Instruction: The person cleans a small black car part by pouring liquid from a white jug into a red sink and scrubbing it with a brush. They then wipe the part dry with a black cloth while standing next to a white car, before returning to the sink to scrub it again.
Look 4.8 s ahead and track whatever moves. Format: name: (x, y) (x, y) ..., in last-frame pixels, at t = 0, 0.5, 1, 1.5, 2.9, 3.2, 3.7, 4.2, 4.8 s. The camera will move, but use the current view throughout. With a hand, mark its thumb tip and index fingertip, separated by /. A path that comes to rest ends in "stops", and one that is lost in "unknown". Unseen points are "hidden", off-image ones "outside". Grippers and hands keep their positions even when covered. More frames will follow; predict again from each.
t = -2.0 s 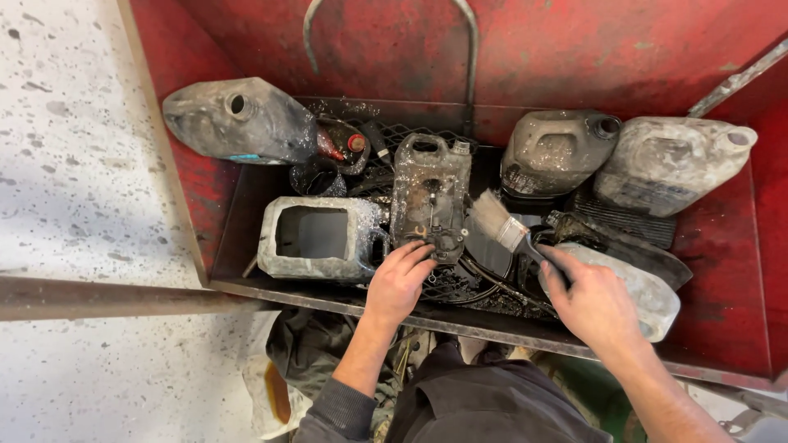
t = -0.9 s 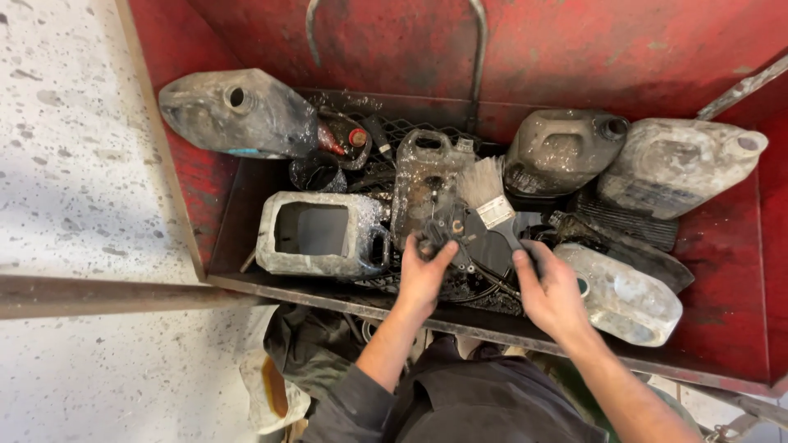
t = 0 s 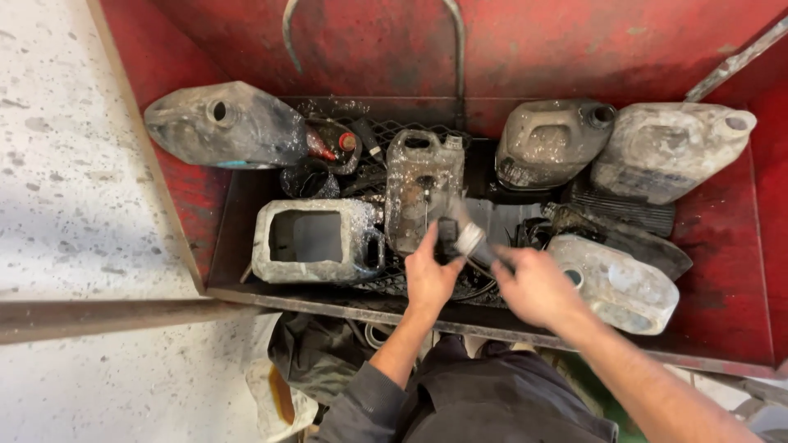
paintbrush with black handle: (469, 239) (463, 251) (474, 229) (463, 236) (471, 245) (491, 233) (475, 253) (467, 250) (497, 253)
small black car part: (447, 236) (450, 233) (448, 245) hidden (435, 246) (440, 250) (436, 248) (436, 246) (427, 236)
left hand: (462, 259)/(436, 220) (439, 254)/(437, 210) (449, 257)/(435, 222) (446, 256)/(435, 222) (448, 262)/(424, 230) (443, 269)/(433, 241) (449, 260)/(439, 237) (446, 262)/(432, 238) (432, 251)/(417, 230)
right hand: (500, 265)/(498, 245) (499, 265)/(491, 264) (498, 267)/(494, 238) (487, 259)/(485, 238) (518, 289)/(495, 251) (540, 276)/(516, 235) (505, 281)/(501, 260) (493, 273)/(492, 256) (522, 285)/(514, 265)

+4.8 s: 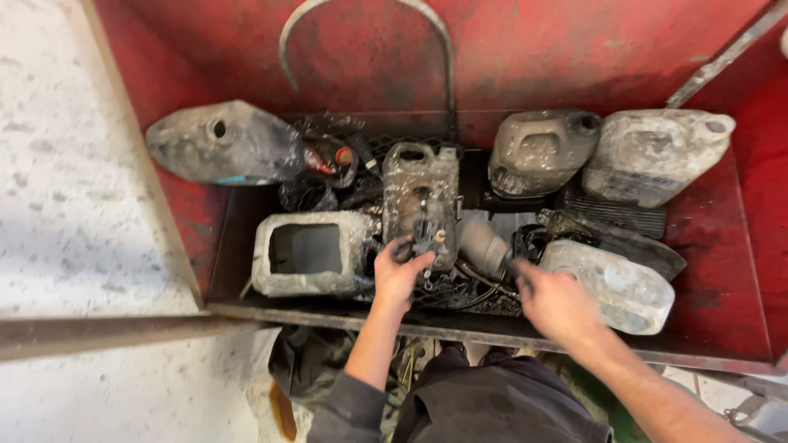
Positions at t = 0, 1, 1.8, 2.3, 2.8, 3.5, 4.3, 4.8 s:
paintbrush with black handle: (495, 256) (501, 250) (478, 246) (490, 262) (468, 263) (467, 267) (506, 254) (501, 253)
small black car part: (425, 242) (433, 239) (438, 239) (424, 240) (437, 236) (435, 238) (410, 251) (416, 259)
left hand: (431, 257)/(415, 237) (432, 247)/(421, 236) (435, 245)/(432, 239) (424, 247)/(417, 239) (440, 249)/(427, 234) (439, 253)/(426, 238) (405, 258)/(416, 237) (408, 269)/(420, 249)
right hand: (520, 286)/(512, 267) (528, 289)/(524, 261) (506, 284)/(502, 257) (527, 306)/(512, 269) (514, 307)/(491, 269) (509, 304)/(490, 271) (543, 298)/(532, 266) (537, 292)/(530, 263)

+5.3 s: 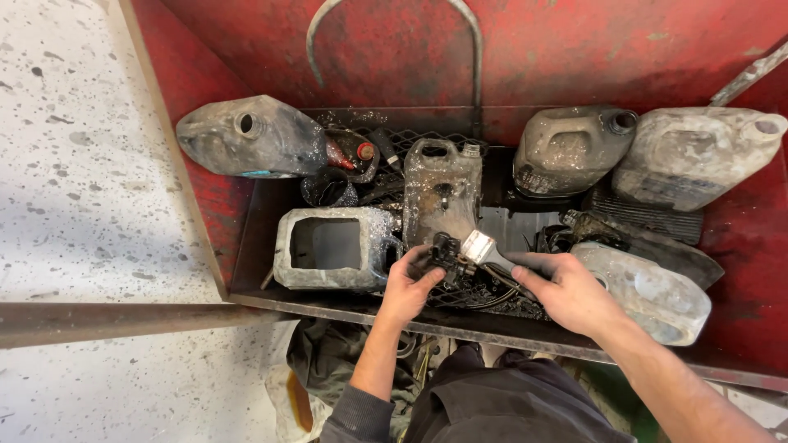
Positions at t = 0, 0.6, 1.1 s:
paintbrush with black handle: (478, 247) (501, 226) (497, 216)
right hand: (515, 271)/(509, 254) (538, 258)/(536, 239) (526, 255)/(526, 229)

